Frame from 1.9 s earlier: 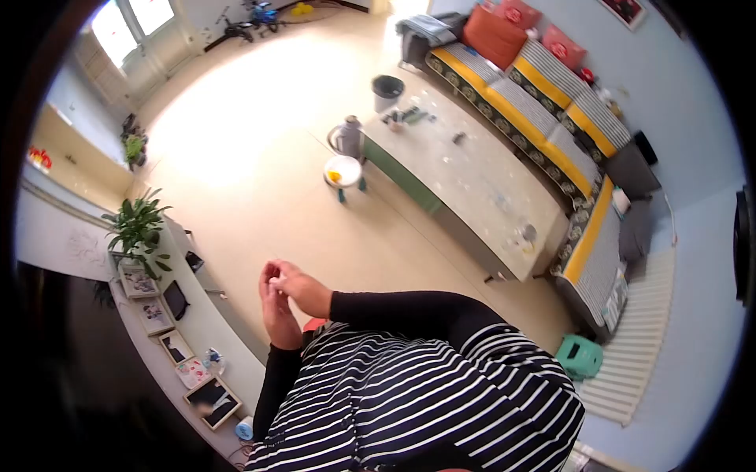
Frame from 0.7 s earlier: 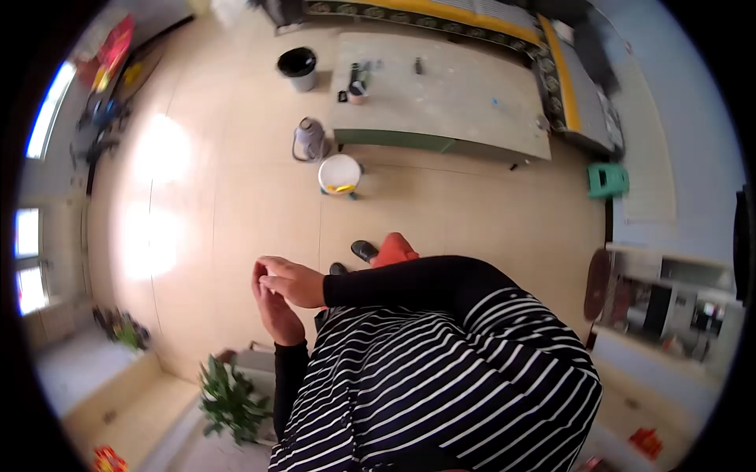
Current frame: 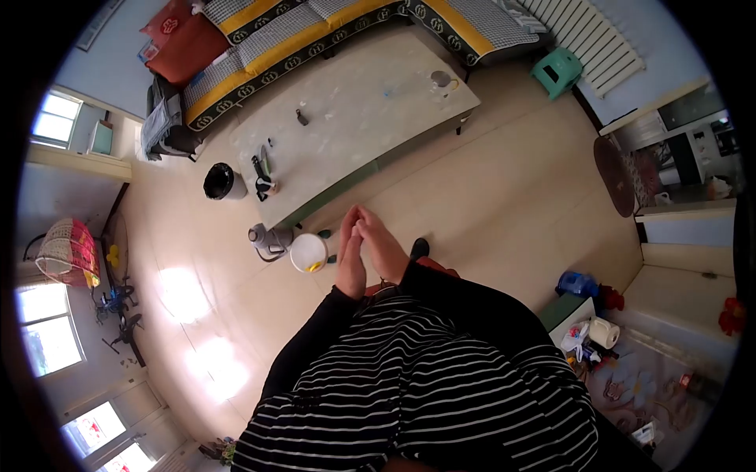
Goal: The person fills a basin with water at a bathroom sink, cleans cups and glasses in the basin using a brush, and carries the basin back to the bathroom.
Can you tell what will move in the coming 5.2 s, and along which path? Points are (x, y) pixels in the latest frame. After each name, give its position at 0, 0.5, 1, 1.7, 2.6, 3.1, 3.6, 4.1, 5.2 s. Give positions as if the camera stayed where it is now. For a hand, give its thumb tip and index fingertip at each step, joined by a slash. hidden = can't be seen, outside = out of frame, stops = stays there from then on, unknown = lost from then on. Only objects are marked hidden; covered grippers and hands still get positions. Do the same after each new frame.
wide clear glass cup: (390, 91) (390, 91) (390, 91) (390, 91) (391, 89) (409, 80) (410, 75) (410, 83) (379, 118)
small clear drinking glass: hidden hidden hidden (424, 75) (424, 75) (426, 72) (429, 73) (429, 73) (387, 93)
clear glass tumbler: hidden hidden hidden (416, 71) (416, 71) (416, 71) (416, 71) (415, 71) (370, 103)
left hand: (355, 233)/(356, 210) (430, 127)/(432, 119) (443, 46)/(445, 47) (431, 49)/(417, 47) (400, 83)/(383, 81) (413, 79)/(404, 70) (411, 74)/(410, 63) (406, 75)/(410, 75) (368, 115)/(370, 113)
right hand: (363, 225)/(357, 211) (441, 121)/(430, 116) (451, 49)/(444, 52) (437, 35)/(436, 39) (422, 81)/(428, 74) (425, 77)/(429, 72) (430, 79)/(432, 73) (430, 79)/(432, 73) (392, 99)/(388, 93)

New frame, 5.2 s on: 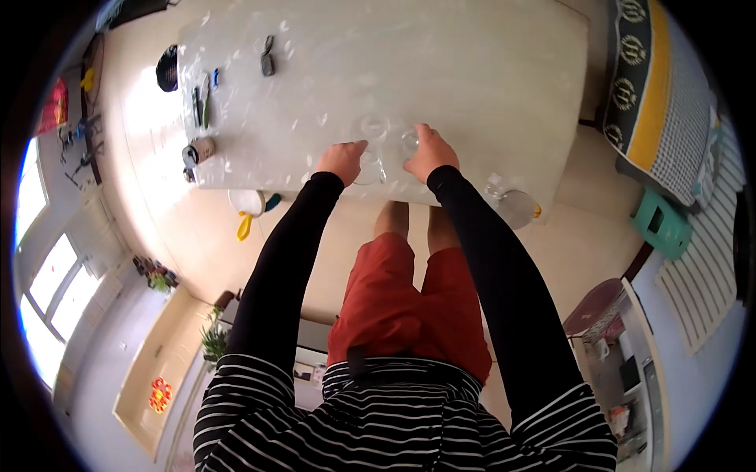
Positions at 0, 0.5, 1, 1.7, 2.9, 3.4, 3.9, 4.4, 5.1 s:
wide clear glass cup: (369, 168) (359, 178) (364, 175) (354, 179) hidden hidden hidden hidden hidden
small clear drinking glass: (412, 142) (376, 155) (379, 156) (377, 159) hidden hidden hidden hidden hidden
clear glass tumbler: (374, 127) (355, 142) (358, 139) (351, 142) hidden hidden hidden hidden hidden
left hand: (353, 156)/(364, 144) (341, 171)/(352, 160) (344, 169)/(355, 157) (329, 186)/(338, 161) (526, 450)/(526, 441) (539, 456)/(545, 446) (565, 461)/(569, 453) (586, 449)/(590, 442) (616, 431)/(618, 426)
right hand: (410, 160)/(420, 131) (379, 168)/(387, 140) (380, 171)/(389, 139) (387, 200)/(406, 153) (532, 436)/(528, 428) (540, 446)/(549, 435) (545, 459)/(550, 452) (572, 451)/(577, 445) (601, 437)/(605, 432)

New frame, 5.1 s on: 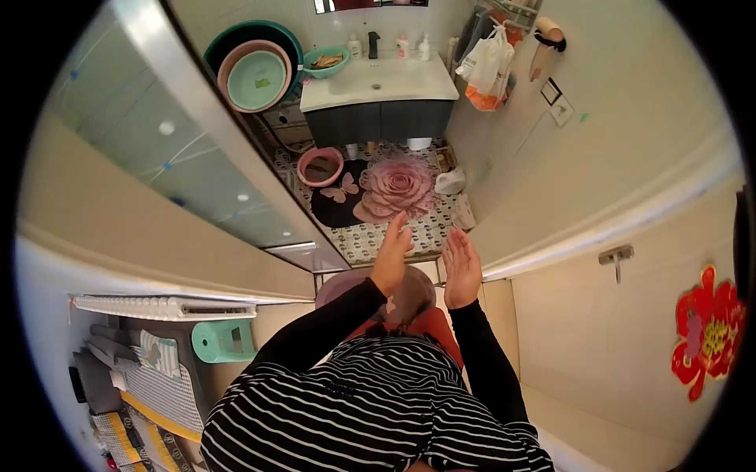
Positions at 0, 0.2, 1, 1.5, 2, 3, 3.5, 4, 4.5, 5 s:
mint green plastic basin: (256, 80) (256, 80) (256, 80) (256, 80) (256, 80) (254, 80) (247, 73) (287, 52) (349, 35) (375, 39)
left hand: (404, 232)/(404, 215) (409, 178)/(405, 168) (363, 69)/(360, 73) (336, 57)/(329, 61) (284, 87)/(278, 95) (261, 110)/(261, 115) (255, 106)/(252, 108) (277, 96)/(273, 99) (327, 70)/(324, 73) (362, 59)/(361, 65)
right hand: (473, 244)/(459, 230) (461, 179)/(447, 170) (379, 58)/(371, 63) (339, 51)/(331, 57) (316, 55)/(311, 61) (323, 55)/(324, 63) (323, 59)/(323, 67) (365, 52)/(365, 58) (372, 68)/(374, 73) (412, 78)/(413, 81)

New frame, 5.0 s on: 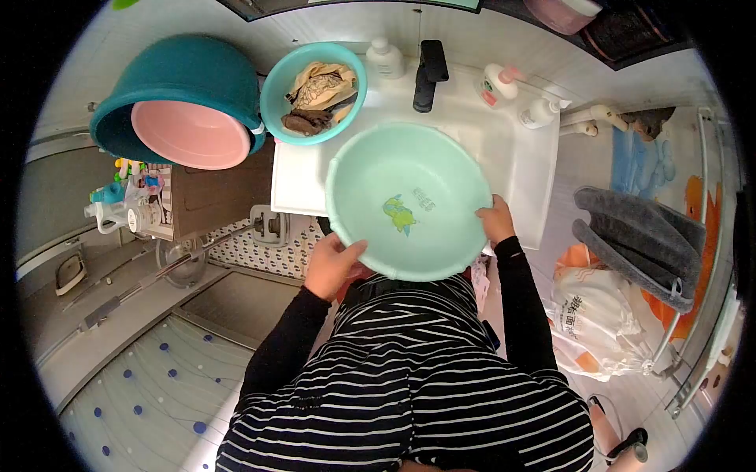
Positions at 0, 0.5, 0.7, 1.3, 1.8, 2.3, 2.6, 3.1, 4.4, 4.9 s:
mint green plastic basin: (409, 202) (416, 166) (420, 158) (411, 155) stops
left hand: (363, 243)/(363, 239) (379, 205)/(363, 196) (381, 194)/(368, 185) (383, 194)/(376, 181) stops
right hand: (479, 211)/(480, 201) (484, 176)/(488, 167) (484, 173)/(490, 163) (442, 89)/(463, 60) (422, 69)/(430, 48) stops

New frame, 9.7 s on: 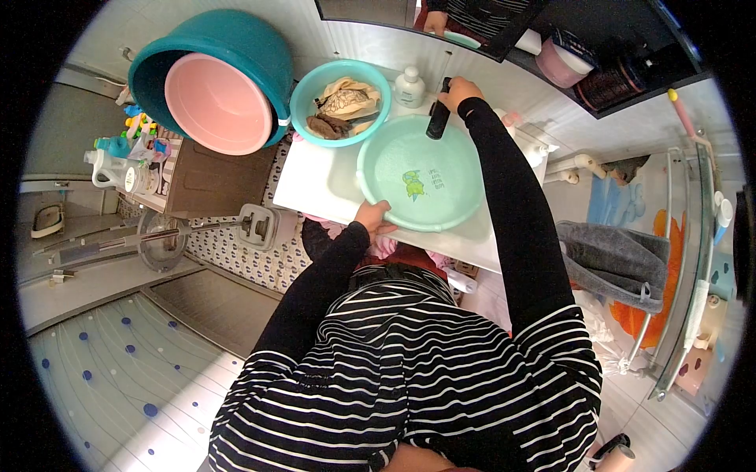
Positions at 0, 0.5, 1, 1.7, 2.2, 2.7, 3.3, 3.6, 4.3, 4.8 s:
mint green plastic basin: (421, 173) (421, 173) (420, 173) (416, 197) (410, 218) (422, 225) (468, 239) (479, 241) (488, 247) (490, 247)
cup brush with pink handle: (686, 120) (686, 120) (686, 120) (686, 120) (686, 120) (686, 120) (686, 120) (686, 120) (696, 136) (704, 118)
left hand: (390, 206)/(385, 196) (389, 206)/(385, 196) (389, 207)/(387, 196) (368, 222)/(372, 207) (352, 230)/(361, 216) (363, 229)/(370, 215) (413, 213)/(403, 192) (476, 168)/(479, 155) (708, 153)/(706, 144) (714, 143)/(703, 119)
right hand: (440, 97)/(452, 87) (445, 97)/(452, 90) (449, 116)/(458, 100) (455, 234)/(445, 226) (424, 277)/(427, 263) (427, 285)/(433, 269) (460, 306)/(470, 286) (467, 307)/(476, 290) (469, 310)/(477, 299) (469, 313)/(476, 302)

